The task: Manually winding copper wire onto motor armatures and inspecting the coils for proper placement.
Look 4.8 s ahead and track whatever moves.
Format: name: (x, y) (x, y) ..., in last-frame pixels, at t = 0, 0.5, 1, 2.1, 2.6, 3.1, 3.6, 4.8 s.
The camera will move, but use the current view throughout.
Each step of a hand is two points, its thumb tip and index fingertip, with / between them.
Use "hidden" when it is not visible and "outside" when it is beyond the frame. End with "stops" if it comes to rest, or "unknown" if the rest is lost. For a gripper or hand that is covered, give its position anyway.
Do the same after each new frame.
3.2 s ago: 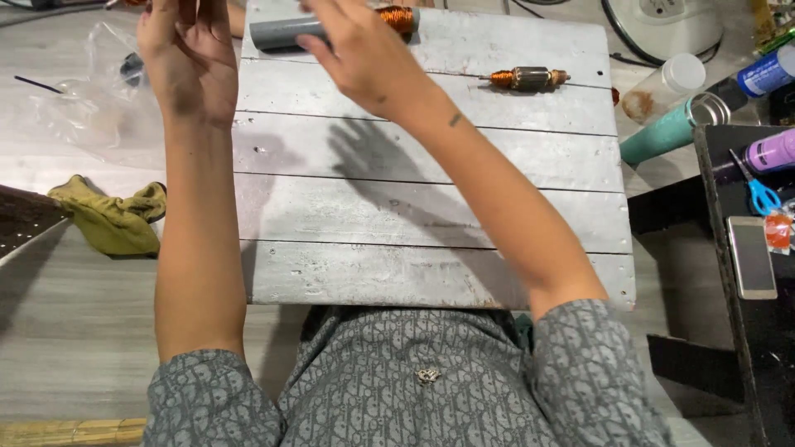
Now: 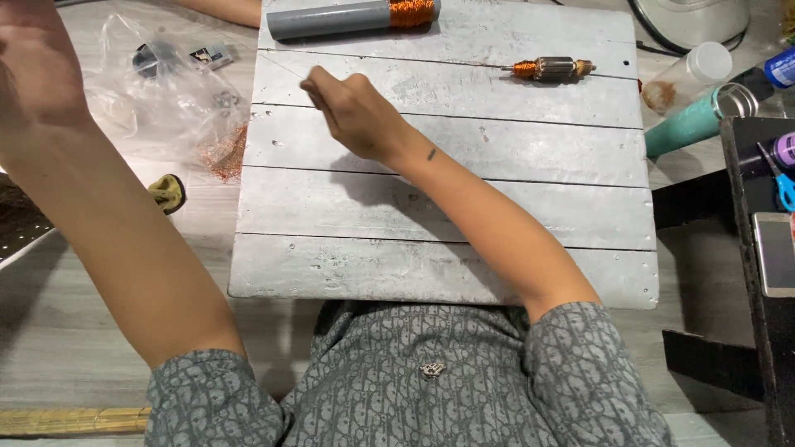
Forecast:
large copper-wound motor armature: hidden hidden outside (399, 75) (410, 82) (414, 87) (419, 94) (414, 85)
thin copper wire strand: (288, 70) (381, 89) hidden (456, 63) (400, 143) (400, 159) hidden hidden
right hand: (307, 92)/(319, 102) (420, 122)/(426, 137) outside (516, 55)/(482, 66) (412, 174)/(396, 171) (400, 198)/(400, 198) (424, 159)/(418, 158) (434, 146)/(428, 145)

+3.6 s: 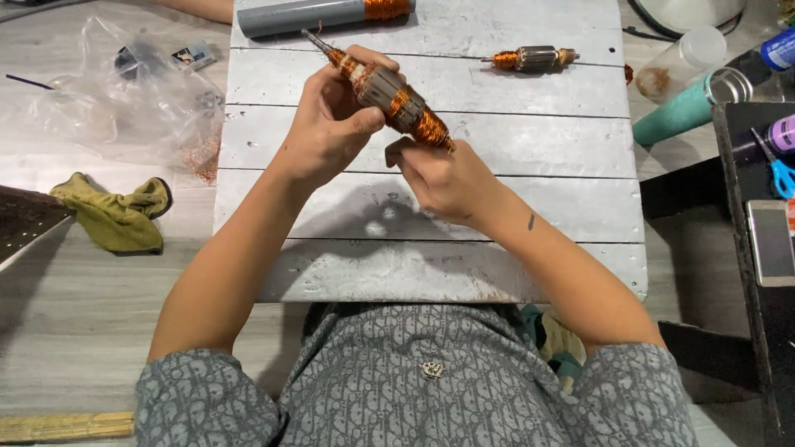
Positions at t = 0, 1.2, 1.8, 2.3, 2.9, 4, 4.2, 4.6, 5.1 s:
large copper-wound motor armature: (386, 96) (386, 84) (395, 84) (390, 120) (406, 121) (397, 115) (404, 144) (379, 86) (398, 117)
thin copper wire strand: hidden hidden hidden hidden (439, 113) (424, 115) (439, 118) (379, 144) hidden
left hand: (383, 115)/(392, 72) (397, 103)/(394, 66) (390, 98)/(399, 59) (398, 146)/(400, 108) (418, 144)/(420, 103) (405, 136)/(403, 98) (409, 170)/(417, 127) (388, 107)/(380, 70) (401, 138)/(405, 98)
right hand: (402, 161)/(397, 159) (410, 148)/(404, 147) (397, 151)/(397, 152) (453, 95)/(442, 105) (460, 99)/(447, 111) (443, 114)/(436, 119) (461, 90)/(453, 100) (392, 167)/(387, 171) (392, 164)/(382, 161)

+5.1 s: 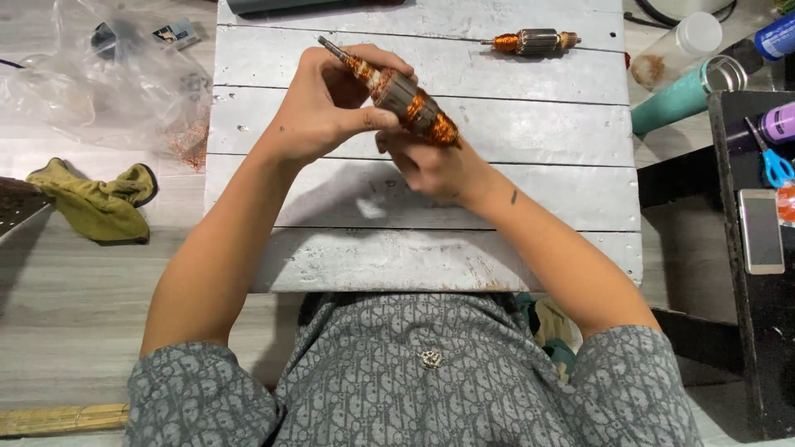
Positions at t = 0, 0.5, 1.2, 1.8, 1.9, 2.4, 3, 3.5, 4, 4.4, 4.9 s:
large copper-wound motor armature: (399, 99) (384, 98) (372, 61) (385, 105) (380, 83) (378, 65) (372, 73) (407, 132) (344, 44) (389, 129) (400, 130)
thin copper wire strand: hidden hidden (368, 116) hidden hidden hidden (414, 98) (437, 103) (368, 124) hidden hidden
left hand: (402, 122)/(407, 79) (393, 121)/(395, 84) (381, 85)/(372, 40) (382, 131)/(393, 85) (382, 107)/(386, 57) (389, 85)/(381, 48) (377, 95)/(386, 86) (404, 156)/(421, 116) (357, 68)/(345, 21) (383, 160)/(401, 102) (396, 161)/(408, 104)
right hand: (390, 151)/(380, 147) (421, 113)/(416, 115) (372, 143)/(375, 149) (397, 122)/(395, 125) (387, 140)/(380, 147) (407, 126)/(401, 151) (442, 110)/(435, 113) (464, 74)/(452, 83) (391, 145)/(381, 157) (400, 120)/(404, 103) (444, 74)/(430, 95)

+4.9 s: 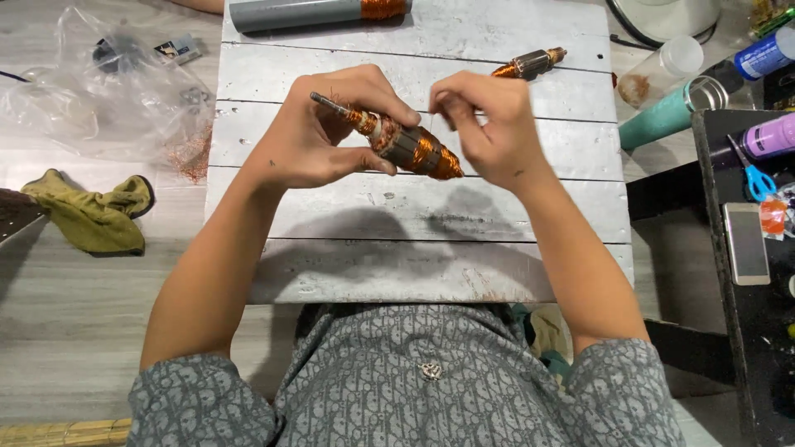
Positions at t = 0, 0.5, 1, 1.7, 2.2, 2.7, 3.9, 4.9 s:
large copper-wound motor armature: (402, 144) (390, 110) (393, 85) (367, 89) (371, 95) (396, 144) (409, 136) (399, 100)
left hand: (399, 174)/(411, 120) (397, 134)/(398, 89) (400, 107)/(393, 58) (373, 114)/(370, 64) (363, 123)/(364, 61) (390, 171)/(405, 120) (404, 156)/(414, 115) (400, 118)/(400, 78)
right hand: (444, 92)/(430, 111) (443, 120)/(433, 123) (394, 146)/(388, 154) (365, 166)/(371, 172) (384, 149)/(373, 154) (435, 94)/(421, 104) (443, 100)/(432, 109) (397, 164)/(396, 169)

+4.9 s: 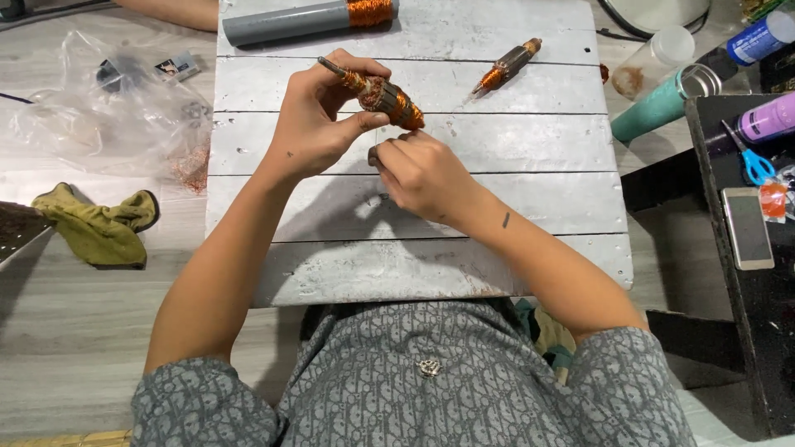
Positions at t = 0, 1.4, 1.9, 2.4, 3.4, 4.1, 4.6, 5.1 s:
large copper-wound motor armature: (385, 99) (369, 99) (394, 126) (394, 130) (371, 93) (392, 118) (382, 107) (365, 85)
left hand: (387, 117)/(385, 78) (355, 119)/(368, 68) (392, 144)/(399, 103) (395, 148)/(403, 111) (375, 110)/(371, 73) (394, 136)/(398, 103) (383, 127)/(383, 89) (351, 105)/(350, 49)
right hand: (388, 163)/(387, 167) (385, 162)/(377, 155) (439, 92)/(427, 104) (451, 83)/(437, 94) (388, 160)/(374, 166) (447, 100)/(434, 104) (411, 177)/(399, 190) (371, 178)/(356, 173)

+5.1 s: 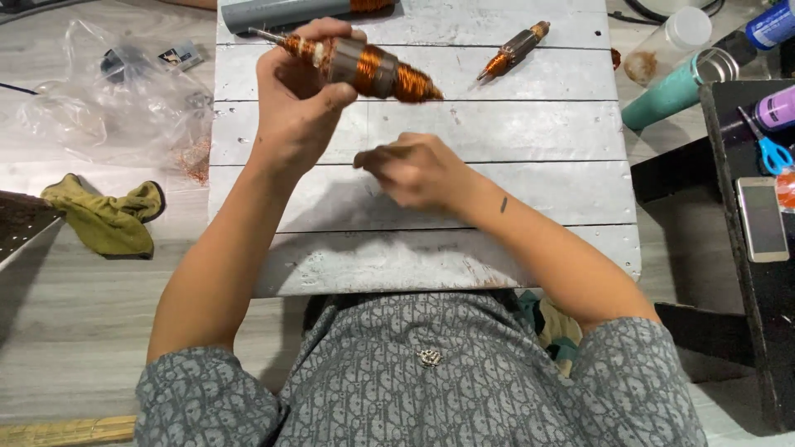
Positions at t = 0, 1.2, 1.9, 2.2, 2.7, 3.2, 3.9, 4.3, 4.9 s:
large copper-wound motor armature: (364, 68) (381, 86) (387, 100) (391, 116) (395, 116) (392, 117) (387, 131) (368, 69) (381, 118)
left hand: (349, 90)/(348, 31) (381, 104)/(379, 61) (388, 121)/(387, 89) (383, 133)/(392, 90) (395, 133)/(398, 96) (394, 138)/(398, 98) (386, 152)/(395, 115) (347, 83)/(355, 33) (374, 137)/(386, 94)
right hand: (373, 166)/(358, 161) (377, 177)/(370, 177) (390, 161)/(387, 167) (395, 149)/(412, 133) (448, 72)/(437, 87) (452, 80)/(437, 91) (437, 78)/(424, 95) (380, 127)/(365, 133) (385, 129)/(388, 115)

